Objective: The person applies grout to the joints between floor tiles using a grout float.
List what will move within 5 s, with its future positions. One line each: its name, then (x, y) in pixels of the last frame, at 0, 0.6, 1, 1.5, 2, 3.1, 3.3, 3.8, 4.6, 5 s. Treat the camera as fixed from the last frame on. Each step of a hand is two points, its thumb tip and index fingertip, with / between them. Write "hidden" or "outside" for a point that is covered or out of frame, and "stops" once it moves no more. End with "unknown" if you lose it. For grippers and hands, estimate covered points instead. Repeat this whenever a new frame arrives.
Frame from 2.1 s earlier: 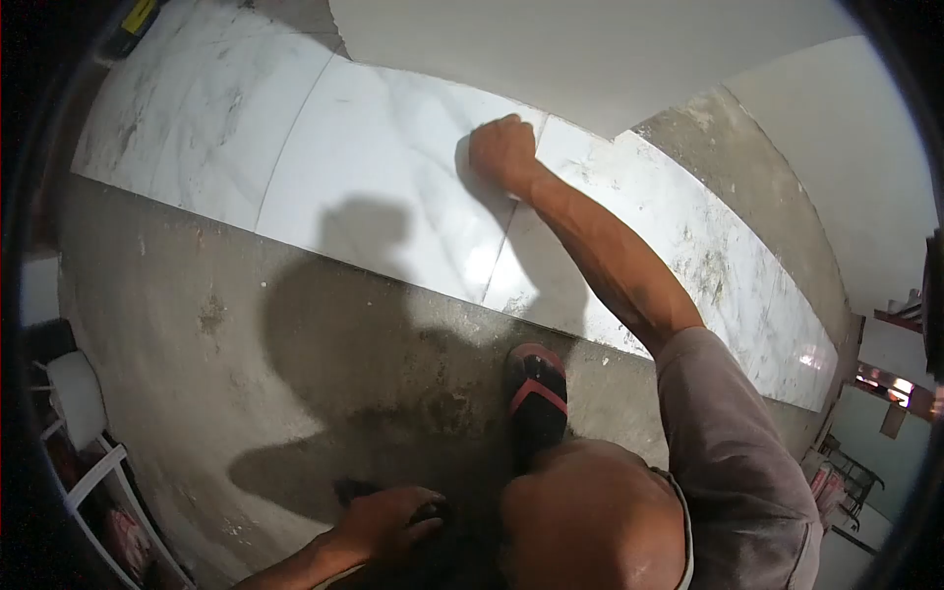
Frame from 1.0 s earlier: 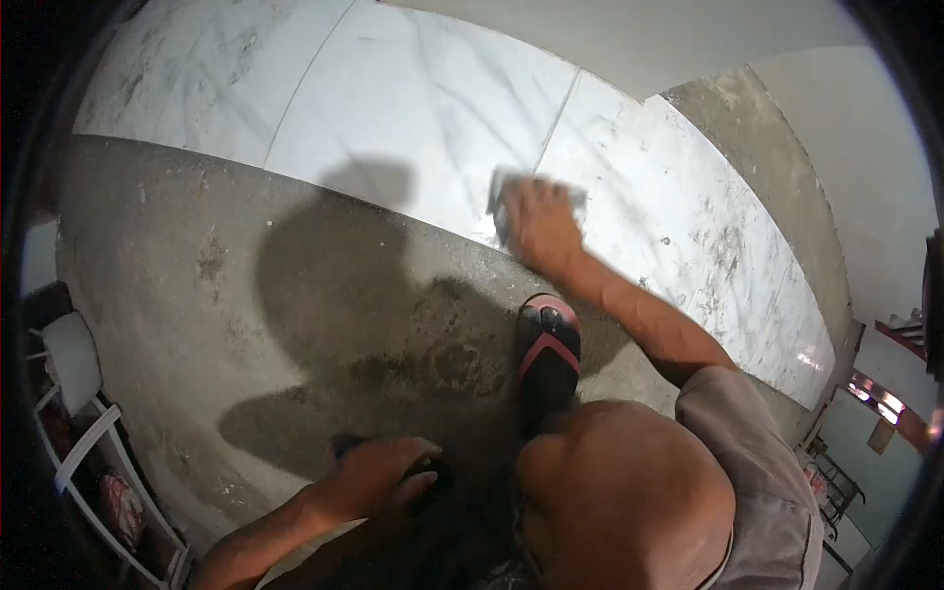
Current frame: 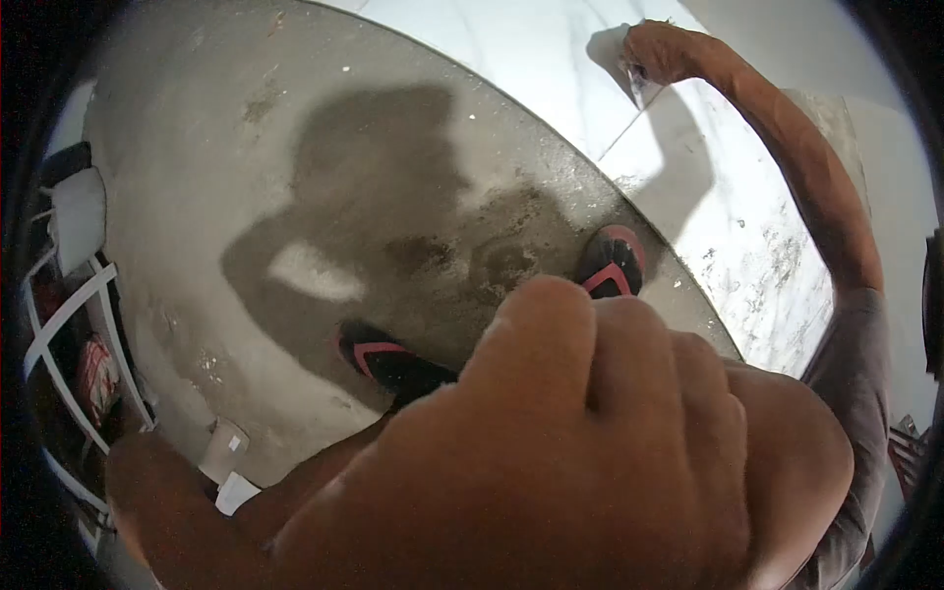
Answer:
gray rectangular grout float with black grip: (636, 74) (667, 157) (683, 146) (694, 106) (744, 91) (759, 162) (719, 161) (665, 177) (745, 237) (742, 251)
left hand: (616, 409)/(657, 353) (490, 379)/(501, 345) (462, 348)/(468, 316) (463, 343)/(469, 312) (465, 352)/(475, 321) (451, 356)/(462, 322) (446, 365)/(454, 333) (462, 355)/(465, 331) (498, 256)/(515, 224) (523, 84)/(545, 51)
right hand: (641, 55)/(634, 56) (693, 179)/(663, 155) (680, 169)/(675, 134) (698, 113)/(706, 105) (736, 104)/(738, 94) (758, 146)/(760, 152) (721, 146)/(727, 150) (677, 169)/(680, 160) (723, 235)/(739, 228) (726, 249)/(733, 249)

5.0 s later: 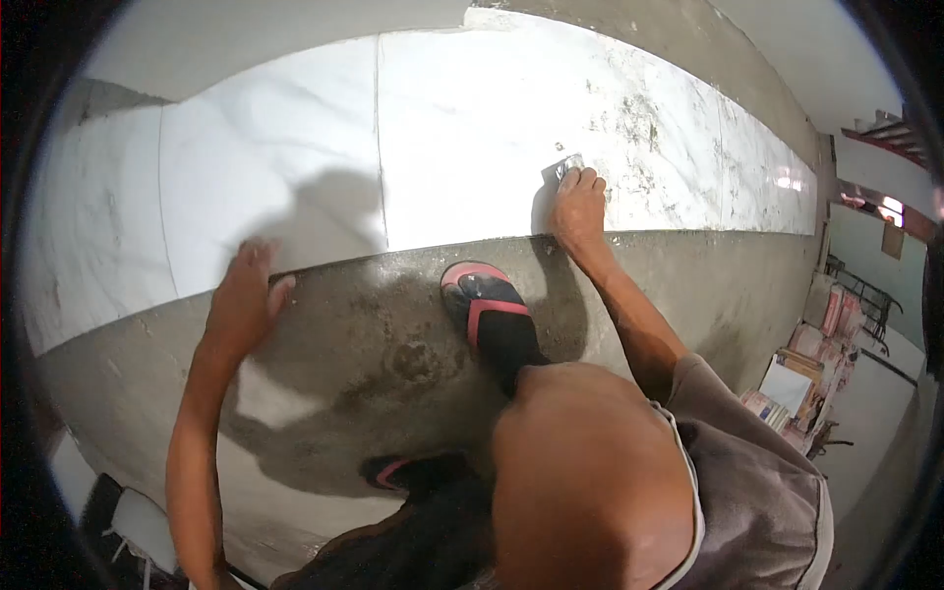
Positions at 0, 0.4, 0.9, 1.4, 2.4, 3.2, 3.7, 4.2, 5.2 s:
gray rectangular grout float with black grip: (571, 177) (495, 237) (496, 248) (574, 227) (523, 230) (580, 213) (557, 221) (568, 251) (563, 256)
left hand: (281, 281)/(271, 240) (306, 208)/(250, 176) (305, 190)/(250, 175) (304, 191)/(249, 174) unknown
right hand: (555, 191)/(562, 184) (482, 253)/(492, 227) (490, 254)/(499, 236) (590, 221)/(593, 206) (509, 224)/(516, 211) (580, 214)/(585, 206) (553, 225)/(562, 214) (567, 257)/(570, 238) (569, 261)/(573, 254)

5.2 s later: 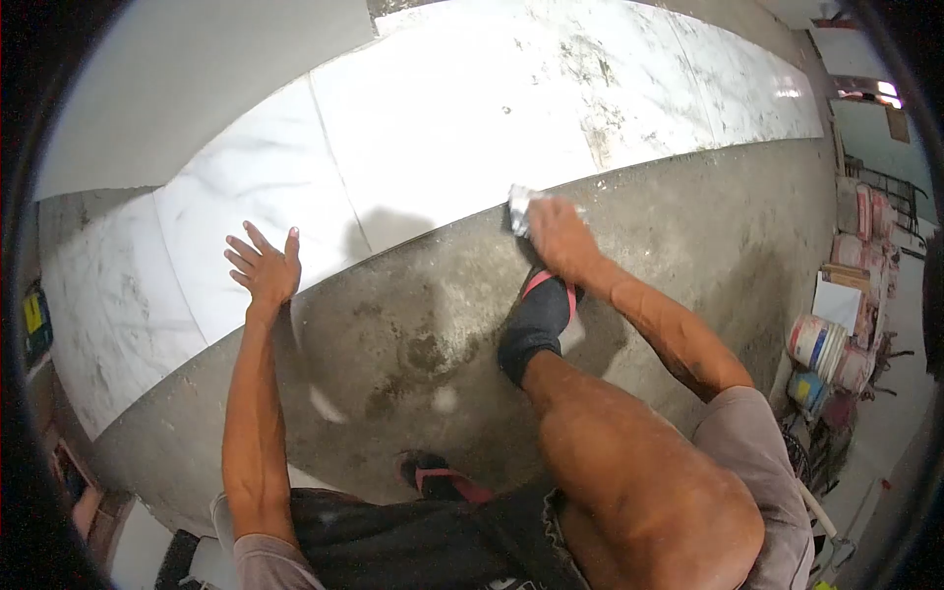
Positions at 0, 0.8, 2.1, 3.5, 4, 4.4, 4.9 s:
gray rectangular grout float with black grip: (540, 214) (552, 113) (504, 11) (496, 7) (475, 71) (462, 46) (463, 158)
right hand: (547, 217)/(549, 209) (539, 147)/(544, 138) (516, 32)/(513, 23) (497, 20)/(502, 12) (473, 88)/(481, 68) (462, 65)/(455, 48) (464, 176)/(442, 142)

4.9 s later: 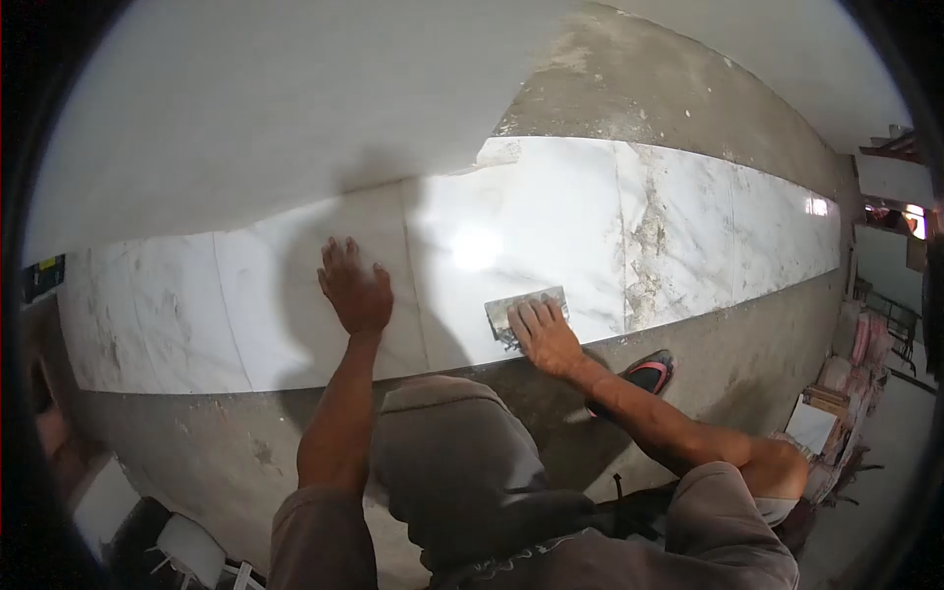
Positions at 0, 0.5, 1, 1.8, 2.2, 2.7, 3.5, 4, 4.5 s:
gray rectangular grout float with black grip: (525, 316) (501, 234) (498, 249) (526, 186) (525, 178) (499, 181) (507, 155) (432, 253) (514, 210)
right hand: (521, 329)/(512, 298) (503, 240)/(495, 214) (507, 246)/(509, 230) (527, 180)/(530, 169) (509, 167)/(514, 173) (506, 164)/(508, 166) (508, 146)/(517, 154) (439, 256)/(434, 240) (514, 196)/(523, 194)

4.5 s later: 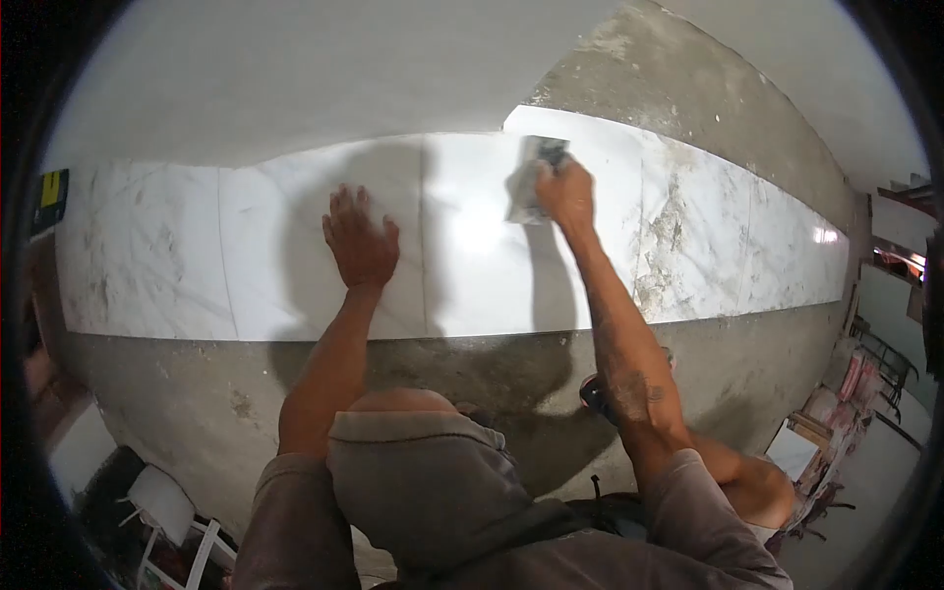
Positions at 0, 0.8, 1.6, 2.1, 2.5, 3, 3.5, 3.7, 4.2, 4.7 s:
gray rectangular grout float with black grip: (538, 178) (595, 173) (646, 193) (725, 301) (627, 336) (631, 327) (619, 329) (616, 316) (630, 318) (662, 270)
right hand: (540, 164)/(549, 164) (589, 193)/(595, 168) (646, 212)/(654, 202) (735, 315)/(729, 296) (623, 355)/(630, 329) (618, 342)/(627, 320) (614, 331)/(627, 311) (609, 331)/(622, 312) (633, 323)/(642, 303) (656, 293)/(661, 274)

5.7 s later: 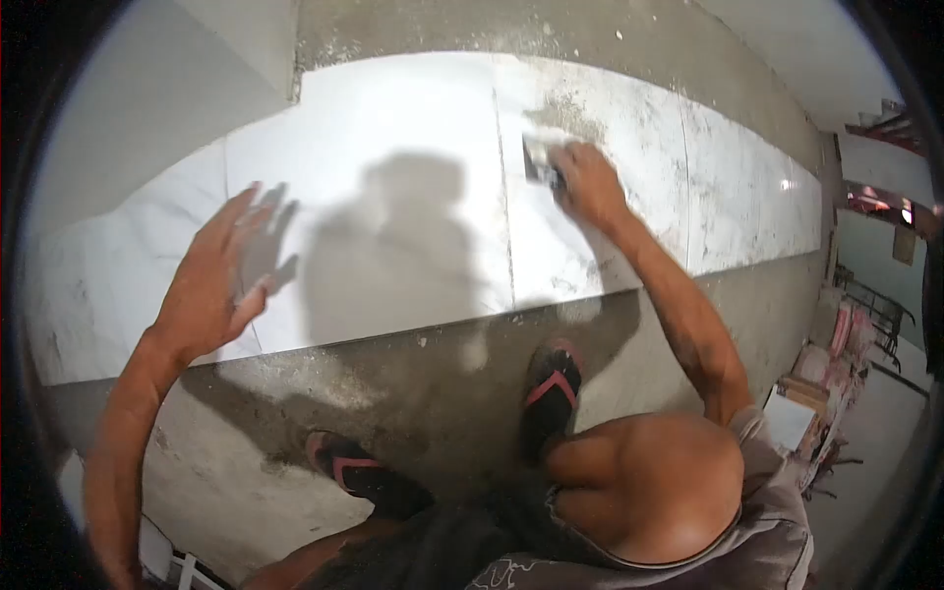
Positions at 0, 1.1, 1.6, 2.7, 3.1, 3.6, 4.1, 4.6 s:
gray rectangular grout float with black grip: (550, 161) (541, 203) (562, 172) (580, 253) (623, 34) (550, 105) (604, 156) (523, 256)
left hand: (255, 281)/(262, 207) (420, 227)/(408, 175) stops
right hand: (562, 183)/(555, 162) (534, 209)/(529, 192) (579, 186)/(568, 160) (587, 252)/(575, 223) (617, 51)/(609, 32) (559, 119)/(557, 107) (607, 149)/(607, 145) (529, 241)/(513, 226)

